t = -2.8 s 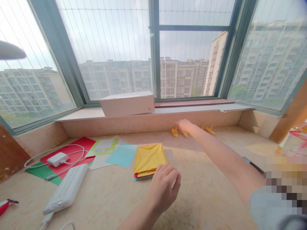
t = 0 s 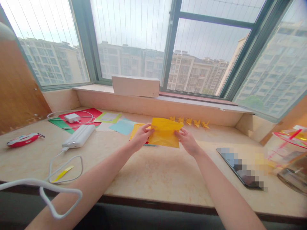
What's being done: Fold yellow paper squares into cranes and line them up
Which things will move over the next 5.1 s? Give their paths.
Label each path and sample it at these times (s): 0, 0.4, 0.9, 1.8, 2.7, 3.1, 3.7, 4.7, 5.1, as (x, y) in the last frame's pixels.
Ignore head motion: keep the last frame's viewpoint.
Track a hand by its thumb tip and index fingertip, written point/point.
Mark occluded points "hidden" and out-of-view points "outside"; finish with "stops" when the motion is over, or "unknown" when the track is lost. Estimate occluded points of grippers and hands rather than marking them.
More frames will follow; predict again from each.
yellow origami paper sheet: (166, 132) (164, 134) (164, 142) (162, 136) (159, 136) (158, 132) (163, 126) (164, 138) (165, 144)
left hand: (157, 130)/(157, 127) (152, 127)/(154, 127) (160, 137)/(158, 129) (155, 130)/(155, 131) (159, 133)/(158, 136) (156, 131)/(153, 125) (154, 129)/(164, 133) (164, 138)/(163, 145) (164, 143)/(162, 151)
right hand: (175, 132)/(172, 129) (177, 135)/(175, 134) (176, 137)/(169, 135) (168, 135)/(169, 136) (172, 134)/(173, 125) (163, 146)/(156, 137) (167, 136)/(165, 134) (165, 137)/(166, 137) (164, 139)/(163, 139)

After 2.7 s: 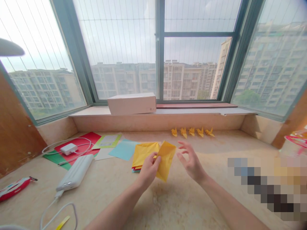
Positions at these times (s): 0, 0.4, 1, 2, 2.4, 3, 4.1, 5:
yellow origami paper sheet: (165, 160) (163, 155) (167, 150) (171, 163) (173, 169) (175, 161) (160, 150) (165, 152)
left hand: (164, 157)/(163, 158) (161, 155)/(156, 146) (158, 153)/(169, 155) (170, 162)/(170, 169) (172, 167)/(171, 176) (168, 157)/(173, 167) (164, 156)/(167, 154) (171, 161)/(174, 158)
right hand: (178, 154)/(177, 144) (171, 170)/(162, 161) (174, 159)/(171, 157) (172, 160)/(172, 159) (171, 163)/(169, 161) (175, 159)/(173, 153) (172, 165)/(169, 163) (175, 156)/(174, 158)

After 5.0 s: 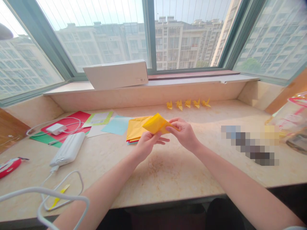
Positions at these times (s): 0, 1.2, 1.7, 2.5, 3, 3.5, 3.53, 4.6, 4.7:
yellow origami paper sheet: (156, 125) (159, 125) (166, 136) (161, 123) (157, 124) (161, 129) (161, 130) stops
left hand: (163, 132)/(166, 130) (162, 131)/(166, 134) (159, 129)/(163, 129) (162, 131)/(162, 128) (159, 129)/(159, 127) (160, 130)/(159, 127) (160, 130)/(158, 126) (161, 130)/(162, 128) (162, 132)/(161, 127)
right hand: (167, 127)/(166, 129) (169, 126)/(167, 125) (167, 131)/(165, 125) (169, 125)/(165, 126) (164, 131)/(165, 130) (164, 132)/(159, 125) stops

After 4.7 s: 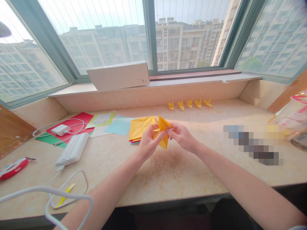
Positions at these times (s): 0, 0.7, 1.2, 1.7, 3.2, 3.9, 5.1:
yellow origami paper sheet: (163, 132) (162, 135) (163, 135) (169, 134) (161, 128) (155, 126) (165, 128)
left hand: (165, 132)/(163, 127) (159, 135)/(163, 129) (159, 134)/(159, 125) (164, 135)/(162, 120) (160, 128)/(155, 124) (156, 125)/(155, 129) (164, 132)/(166, 138)
right hand: (166, 131)/(160, 126) (165, 137)/(161, 128) (168, 132)/(163, 128) (169, 131)/(167, 129) (166, 129)/(167, 128) (168, 133)/(161, 130) (169, 128)/(169, 120)

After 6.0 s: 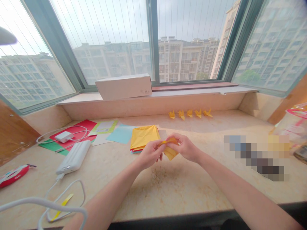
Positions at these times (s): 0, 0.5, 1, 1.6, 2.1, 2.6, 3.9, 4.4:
yellow origami paper sheet: (170, 148) (169, 144) (166, 146) (167, 142) (164, 144) (162, 144) (168, 143) (165, 136)
left hand: (168, 145)/(169, 150) (165, 140)/(166, 147) (166, 142)/(163, 147) (170, 144)/(168, 143) (169, 143)/(168, 145) (165, 140)/(169, 144) (170, 145)/(165, 152) (161, 136)/(162, 134)
right hand: (167, 145)/(167, 143) (170, 142)/(164, 143) (167, 145)/(167, 141) (169, 139)/(169, 129) (169, 140)/(165, 137) (168, 144)/(161, 140) (169, 137)/(164, 138) (170, 139)/(169, 138)

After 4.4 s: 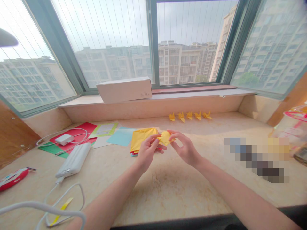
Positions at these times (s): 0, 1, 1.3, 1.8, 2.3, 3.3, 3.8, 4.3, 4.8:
yellow origami paper sheet: (165, 139) (166, 134) (165, 136) (171, 141) (171, 143) (170, 147) (171, 149) (165, 147) (165, 150)
left hand: (161, 139)/(162, 136) (165, 142)/(167, 142) (167, 144)/(165, 149) (168, 146)/(165, 156) (164, 141)/(167, 151) (167, 146)/(163, 160) (170, 149)/(166, 161) (167, 143)/(169, 147) (162, 141)/(169, 150)
right hand: (171, 141)/(169, 140) (172, 136)/(170, 136) (171, 138)/(172, 133) (168, 145)/(168, 140) (173, 141)/(173, 145) (168, 143)/(170, 142) (167, 143)/(170, 144) (166, 144)/(164, 143) (170, 146)/(165, 147)

